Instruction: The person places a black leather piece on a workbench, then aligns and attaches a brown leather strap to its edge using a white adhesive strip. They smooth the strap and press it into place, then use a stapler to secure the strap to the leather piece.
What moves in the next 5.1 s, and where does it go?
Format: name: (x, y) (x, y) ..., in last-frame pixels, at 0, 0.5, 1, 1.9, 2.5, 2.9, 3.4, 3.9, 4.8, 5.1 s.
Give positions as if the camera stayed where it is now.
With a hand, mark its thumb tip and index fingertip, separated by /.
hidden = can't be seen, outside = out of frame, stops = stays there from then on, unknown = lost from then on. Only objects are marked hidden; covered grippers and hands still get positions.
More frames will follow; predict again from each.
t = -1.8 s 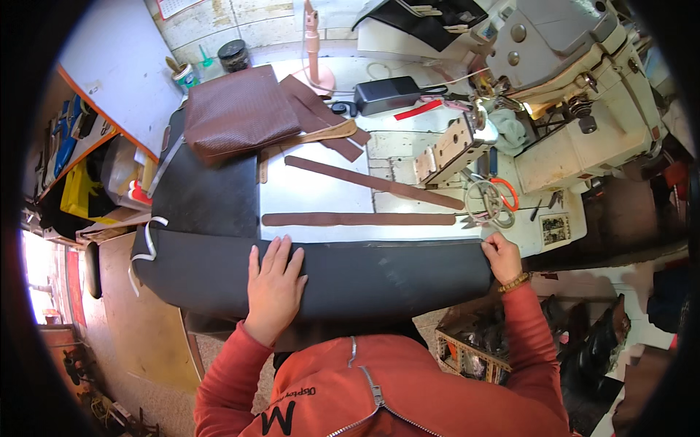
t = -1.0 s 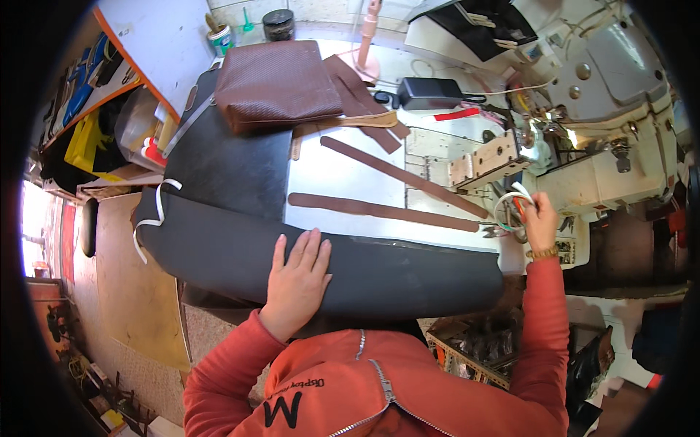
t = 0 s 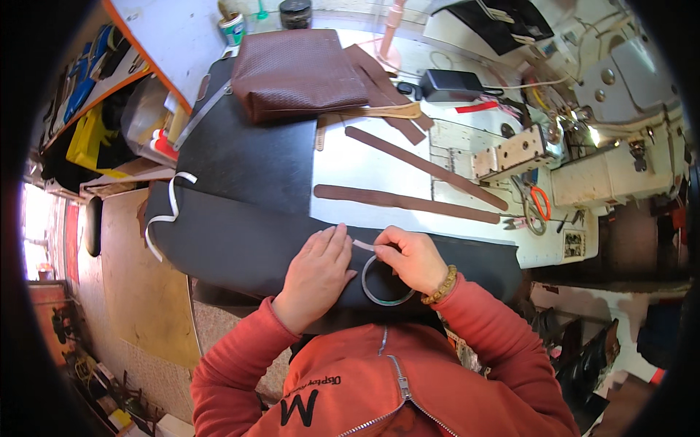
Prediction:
roll of white adhesive tape: (387, 280) (377, 270) (374, 267) (422, 269) (434, 272) (434, 271) (431, 270) (442, 169) (408, 187) (408, 187)
long black leather piece: (328, 260) (314, 261) (313, 259) (314, 260) (316, 260) (318, 260) (319, 262) stops
left hand: (351, 272)/(350, 238) (340, 272)/(343, 243) (341, 274)/(342, 244) (346, 261)/(346, 237) (352, 259)/(358, 230) (354, 255)/(370, 230) (356, 252)/(376, 229) (352, 242)/(353, 229) (378, 235)/(374, 237) (380, 236)/(376, 238)
right hand: (376, 250)/(377, 249) (355, 233)/(360, 236) (354, 224)/(360, 229) (390, 236)/(404, 239) (408, 237)/(421, 241) (408, 237)/(422, 241) (401, 245)/(415, 246) (429, 159)/(432, 146) (394, 238)/(391, 234) (392, 239)/(388, 238)

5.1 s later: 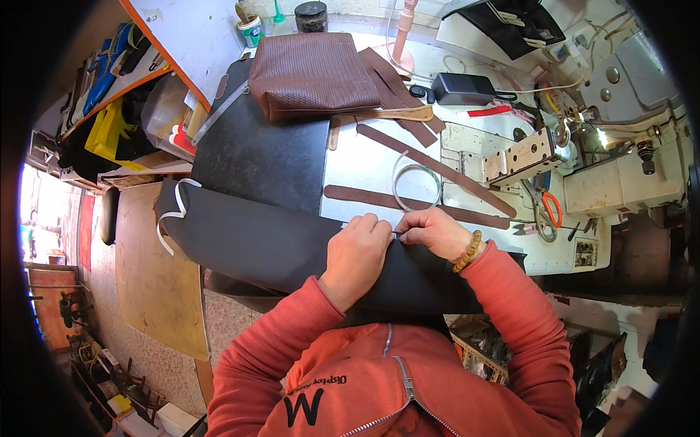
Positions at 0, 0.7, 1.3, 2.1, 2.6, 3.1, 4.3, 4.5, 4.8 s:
orange and grey handled scissors: (544, 208) (544, 208) (544, 208) (544, 208) (544, 208) (544, 208) (531, 254) (508, 254) (497, 261)
long black leather piece: (331, 260) (332, 260) (333, 261) (340, 260) (360, 263) (379, 266) (367, 276) (369, 284) (371, 282)
short white tape backing strip: hidden hidden hidden (208, 238) (230, 255) stops
left hand: (388, 235)/(383, 237) (386, 237)/(384, 236) (386, 236)/(387, 236) (286, 209)/(274, 176) (382, 246)/(394, 218) (413, 249)/(426, 231) (419, 255)/(425, 236) (422, 267)/(436, 247) (425, 268)/(442, 247)
right hand: (400, 239)/(396, 237) (398, 242)/(394, 241) (398, 242)/(395, 241) (395, 234)/(400, 227) (458, 254)/(461, 236) (500, 254)/(504, 243) (527, 264)/(530, 242) (504, 280)/(506, 246) (497, 291)/(496, 255)

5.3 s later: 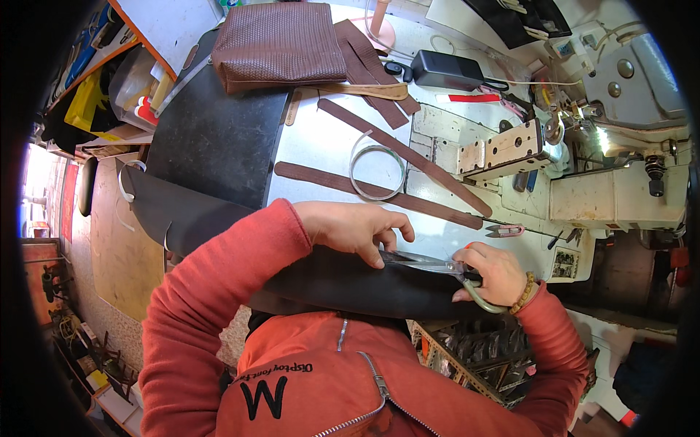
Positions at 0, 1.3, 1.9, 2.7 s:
left hand: (375, 268)/(408, 243) (375, 273)/(409, 258) (368, 277)/(395, 257) (368, 278)/(390, 265)
right hand: (454, 299)/(458, 261) (450, 305)/(454, 268) (451, 305)/(455, 269) (439, 303)/(443, 267)

